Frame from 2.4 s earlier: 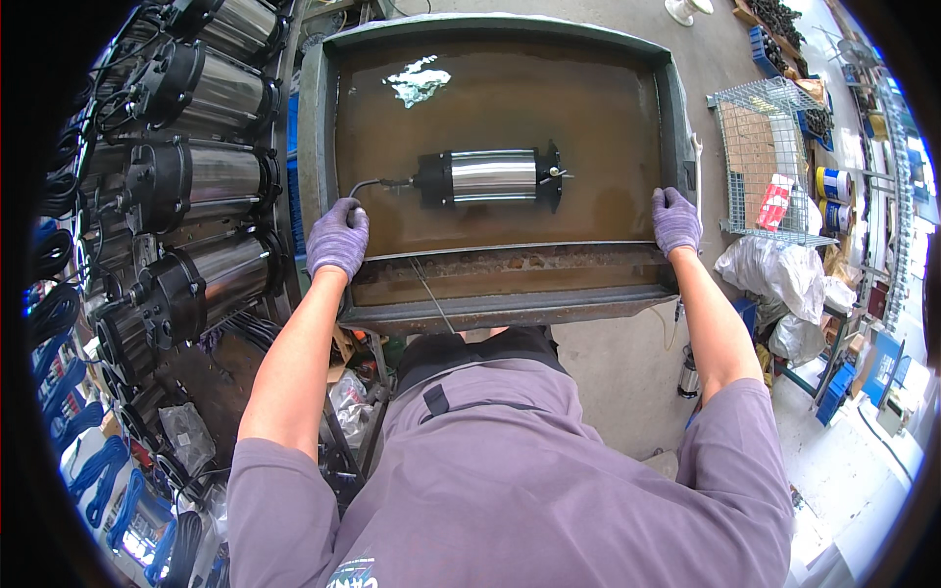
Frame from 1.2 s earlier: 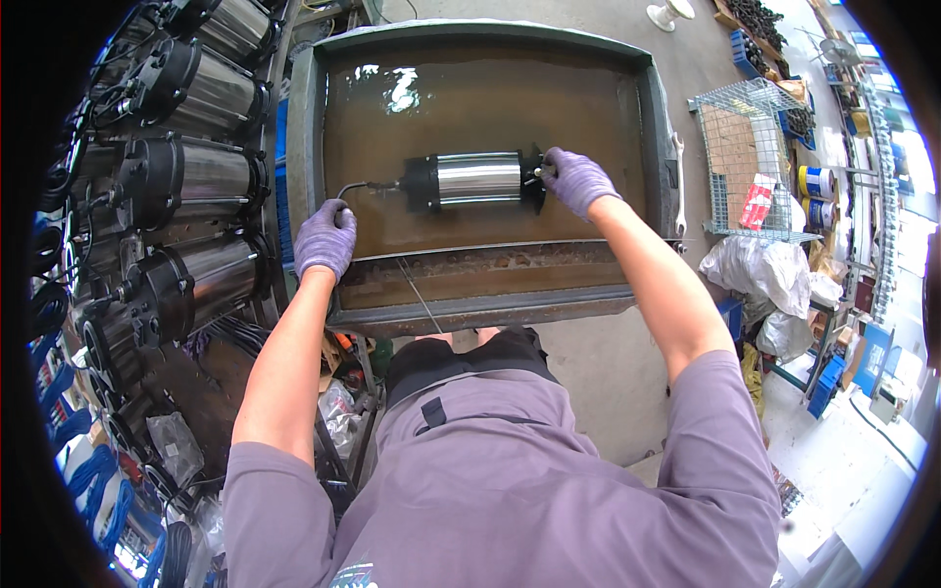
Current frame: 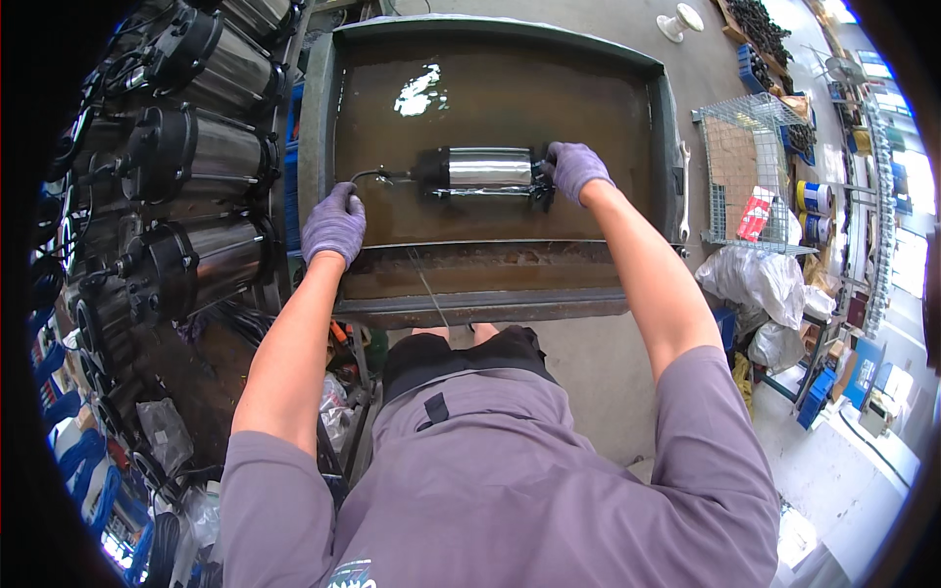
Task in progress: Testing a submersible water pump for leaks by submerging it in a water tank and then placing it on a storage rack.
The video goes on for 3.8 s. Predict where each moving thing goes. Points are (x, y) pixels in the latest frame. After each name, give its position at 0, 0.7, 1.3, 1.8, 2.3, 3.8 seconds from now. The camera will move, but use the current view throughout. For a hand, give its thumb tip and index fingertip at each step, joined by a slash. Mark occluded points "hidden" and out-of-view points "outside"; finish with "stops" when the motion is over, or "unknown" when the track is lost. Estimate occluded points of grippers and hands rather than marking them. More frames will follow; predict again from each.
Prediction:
steel submersible pump with black ends: (485, 169) (485, 172) (485, 177) (552, 155) (534, 227) (467, 275)
metal T-handle plug: hidden hidden hidden hidden (391, 223) (356, 279)
left hand: (354, 197)/(350, 189) (349, 196)/(338, 184) (356, 183)/(347, 193) (386, 179)/(383, 170) (360, 223)/(364, 239) (330, 280)/(333, 305)
right hand: (547, 165)/(552, 160) (547, 168)/(546, 162) (531, 176)/(546, 173) (587, 163)/(621, 152) (644, 243)/(645, 227) (552, 258)/(561, 252)

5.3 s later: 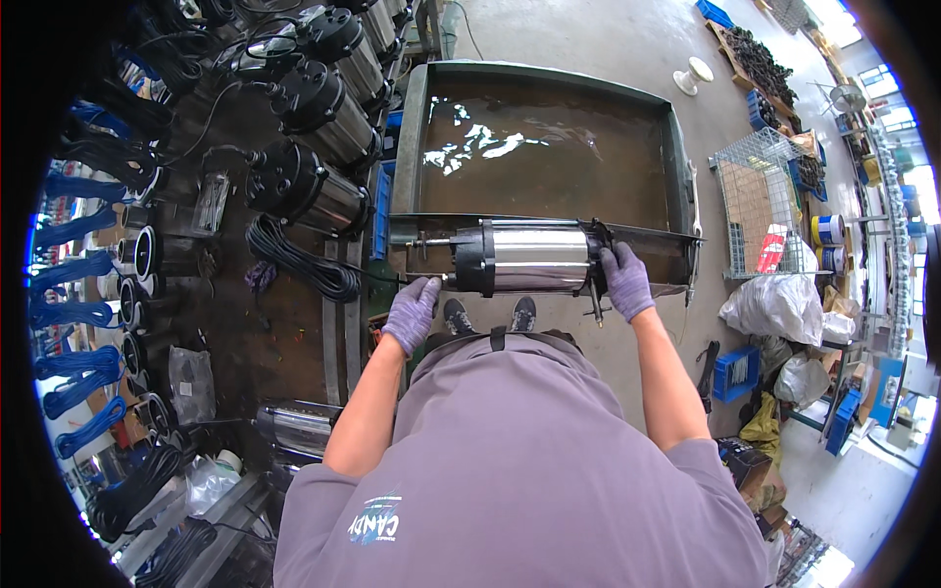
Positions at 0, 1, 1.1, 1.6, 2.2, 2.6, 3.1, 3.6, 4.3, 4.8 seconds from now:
metal T-handle plug: (431, 241) (431, 241) (431, 241) (431, 241) (440, 247) (441, 247) (438, 247) (434, 247) (407, 235) (405, 237)
left hand: (437, 279)/(440, 295) (433, 231)/(433, 247) (426, 228)/(430, 245) (426, 233)/(428, 240) (434, 235)/(434, 247) (435, 241)/(432, 234) (422, 240)/(426, 254) (420, 232)/(420, 257) (389, 224)/(395, 248) (445, 282)/(444, 288)

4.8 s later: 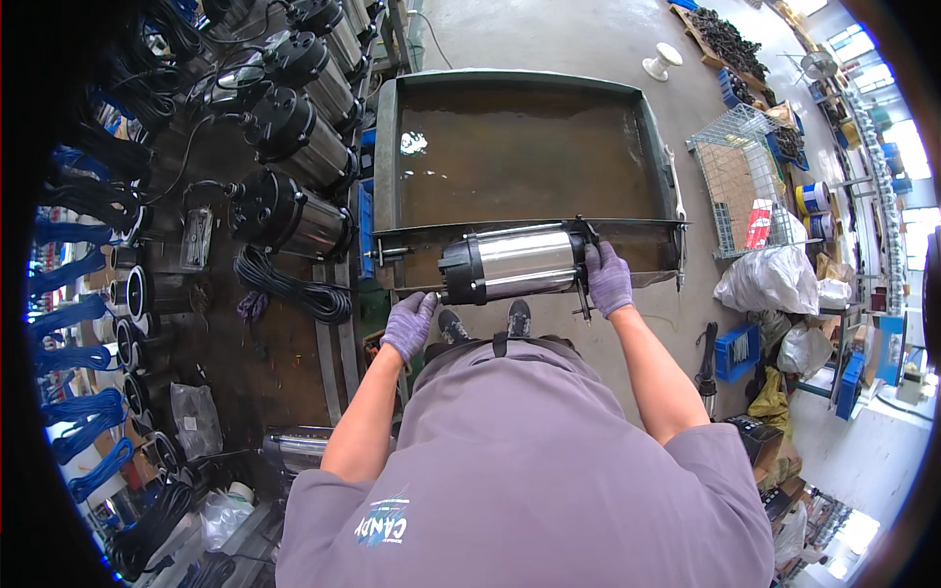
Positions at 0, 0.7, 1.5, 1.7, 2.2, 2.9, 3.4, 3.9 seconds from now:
metal T-handle air fitting: (584, 301) (584, 301) hidden hidden hidden (584, 257) stops
left hand: (434, 293)/(434, 300) (417, 258)/(415, 268) (436, 252)/(432, 265) (437, 251)/(434, 264) (436, 251)/(433, 264) (418, 257)/(415, 269) stops
right hand: (590, 243)/(596, 249) (588, 207)/(602, 220) (598, 269)/(590, 249) (602, 267)/(602, 246) (606, 275)/(590, 269) (589, 266)/(597, 251) (590, 273)/(585, 257) (594, 262)/(595, 252)

